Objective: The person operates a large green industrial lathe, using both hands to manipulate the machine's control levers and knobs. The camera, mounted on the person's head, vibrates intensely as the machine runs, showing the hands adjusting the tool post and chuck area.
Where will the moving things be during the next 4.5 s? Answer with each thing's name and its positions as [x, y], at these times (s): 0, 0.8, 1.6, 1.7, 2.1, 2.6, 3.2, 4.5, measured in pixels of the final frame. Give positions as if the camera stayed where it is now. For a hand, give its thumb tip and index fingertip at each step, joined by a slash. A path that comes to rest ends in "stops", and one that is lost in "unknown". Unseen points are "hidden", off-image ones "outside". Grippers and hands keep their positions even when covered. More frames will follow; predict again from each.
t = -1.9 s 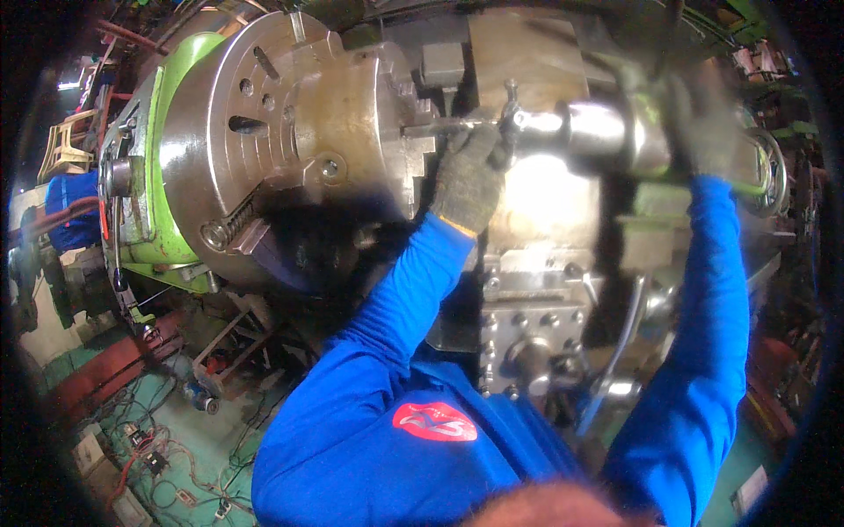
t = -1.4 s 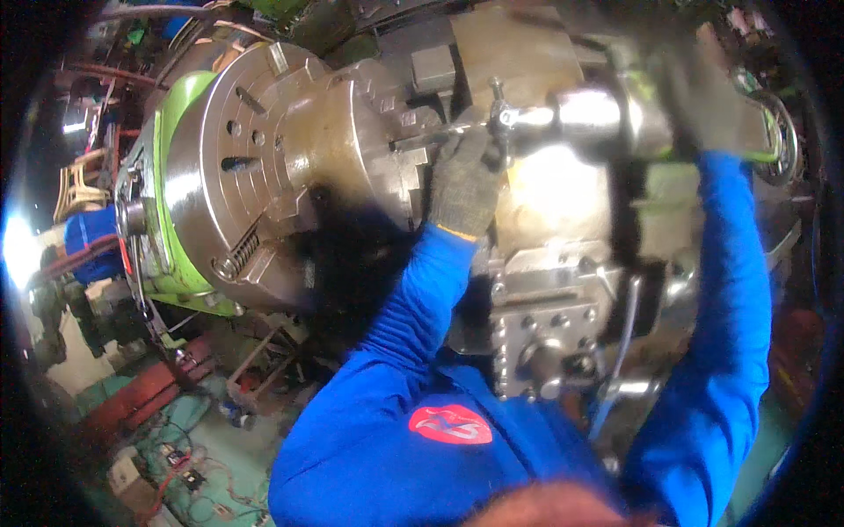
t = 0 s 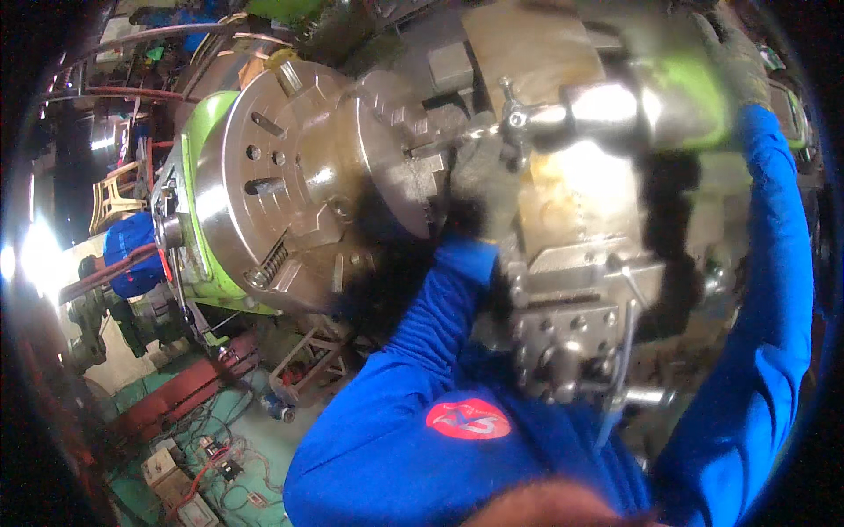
left hand: [508, 145]/[507, 142] [524, 146]/[512, 137] [526, 146]/[500, 130] [519, 147]/[496, 133] [528, 155]/[514, 147] stops
right hand: [696, 14]/[709, 12] [689, 31]/[716, 40] [687, 31]/[720, 35] [683, 28]/[713, 31] [683, 28]/[714, 28] [691, 38]/[716, 16] [691, 34]/[716, 36] [692, 37]/[716, 19]

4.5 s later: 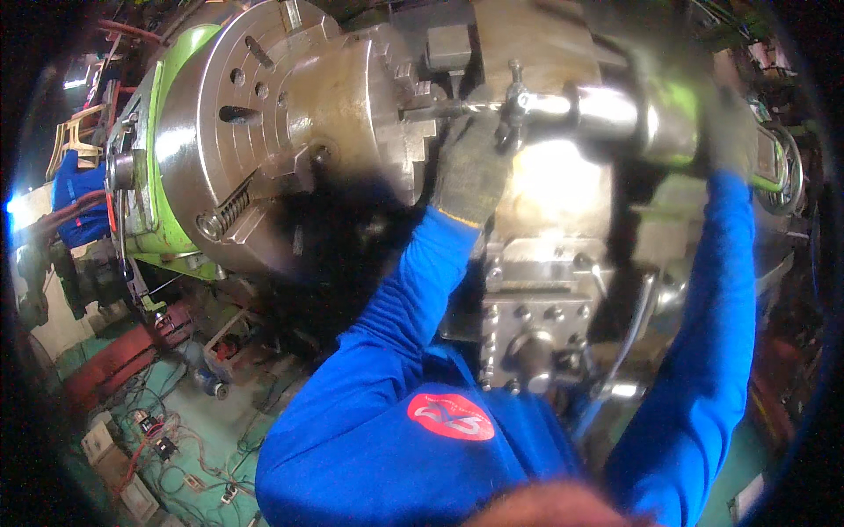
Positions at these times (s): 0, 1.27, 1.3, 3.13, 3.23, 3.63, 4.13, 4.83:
metal tap wrench with tap: [514, 104] [522, 105] [521, 105] [499, 107] [496, 106] [520, 107] stops
right hand: [701, 79]/[728, 70] [704, 81]/[728, 92] [703, 81]/[727, 93] unknown

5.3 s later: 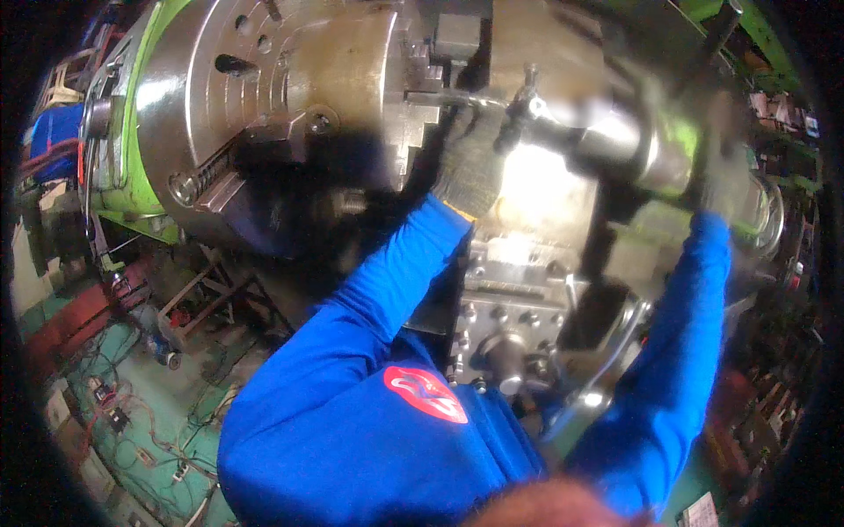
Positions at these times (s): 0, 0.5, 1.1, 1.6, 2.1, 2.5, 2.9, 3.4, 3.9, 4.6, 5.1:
metal tap wrench with tap: [525, 105] [522, 105] [522, 104] [512, 112] [522, 102] [546, 106] stops
left hand: [514, 131]/[511, 115] [514, 138]/[510, 125] [519, 131]/[515, 115] [501, 135]/[500, 118] [511, 134]/[504, 118] [505, 140]/[514, 122] [510, 146]/[521, 133] [503, 132]/[513, 128] [482, 111]/[490, 116] [518, 126]/[521, 117] [517, 116]/[521, 104]
right hand: [712, 121]/[726, 135] [712, 117]/[733, 131] [719, 118]/[733, 132] [777, 199]/[784, 215] [781, 203]/[789, 207] [782, 204]/[788, 209] [781, 204]/[786, 211] [779, 203]/[783, 212] [777, 204]/[779, 215] [784, 204]/[775, 219] [782, 206]/[773, 223]

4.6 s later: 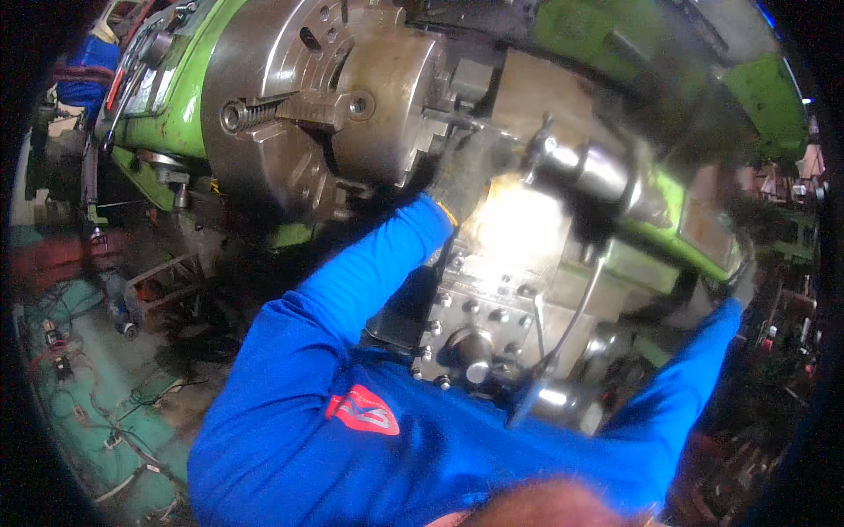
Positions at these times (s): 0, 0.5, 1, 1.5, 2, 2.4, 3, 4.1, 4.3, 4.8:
left hand: [509, 160]/[513, 153] [509, 149]/[514, 141] [495, 151]/[508, 140] [495, 170]/[512, 151] [497, 173]/[513, 156] [490, 159]/[505, 139] [504, 174]/[517, 152] [498, 162]/[507, 144] [502, 137]/[507, 133] [489, 164]/[503, 151]

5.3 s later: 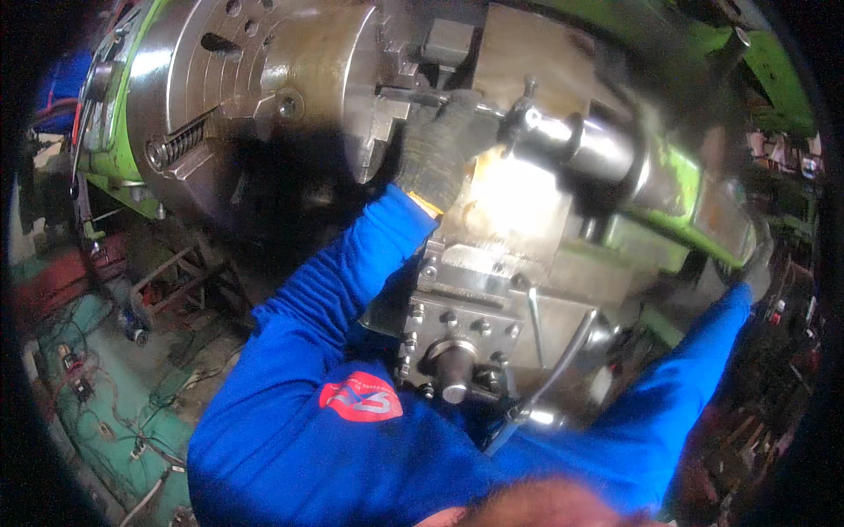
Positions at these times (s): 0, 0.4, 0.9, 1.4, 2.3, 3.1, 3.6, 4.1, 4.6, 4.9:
metal tap wrench with tap: [521, 115] [519, 114] [516, 113] [512, 112] [506, 110] [508, 110] [504, 109] [514, 110] [516, 113] [504, 114]
left hand: [483, 124]/[489, 105] [478, 123]/[485, 106] [475, 119]/[485, 107] [472, 116]/[483, 102] [460, 112]/[478, 94] [457, 112]/[468, 96] [475, 125]/[484, 112] [455, 106]/[468, 91] [458, 148]/[468, 127] [477, 157]/[470, 150]
right hand: [769, 234]/[758, 260] [766, 239]/[756, 263] [766, 242]/[755, 264] [770, 242]/[757, 251] [769, 242]/[761, 243] [770, 242]/[758, 254] [765, 243]/[753, 263] [765, 249]/[755, 263] [743, 193]/[748, 197] [726, 175]/[740, 182]

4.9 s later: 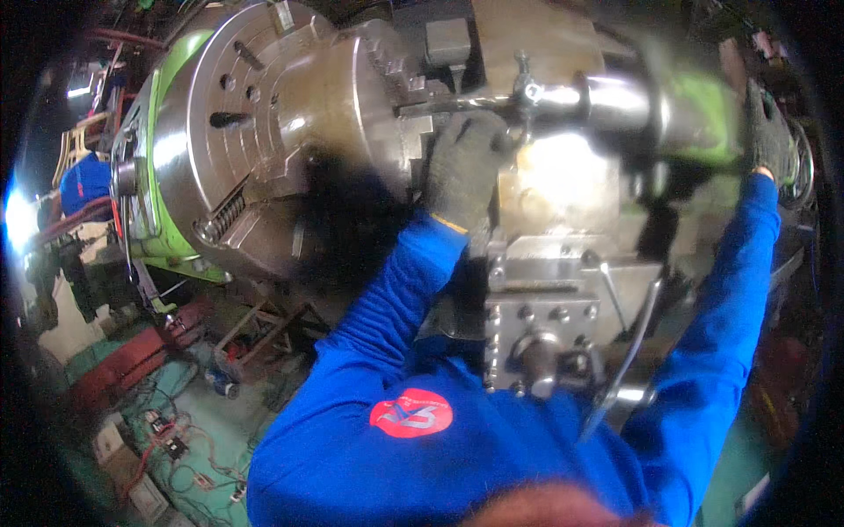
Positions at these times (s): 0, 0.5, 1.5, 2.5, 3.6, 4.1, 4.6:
large steel lathe chuck: [281, 129] [281, 129] [281, 129] [272, 193] [269, 194] [275, 180] [267, 190]
left hand: [512, 146]/[504, 141] [496, 131]/[501, 121] [526, 135]/[527, 126] [231, 95]/[200, 85] [206, 109]/[166, 83] [217, 92]/[187, 75] [199, 97]/[176, 100]
right hand: [752, 89]/[766, 92] [750, 100]/[759, 87] [749, 90]/[767, 98] [718, 221]/[713, 211] [675, 264]/[683, 253] [695, 171]/[688, 154] [563, 92]/[549, 54]

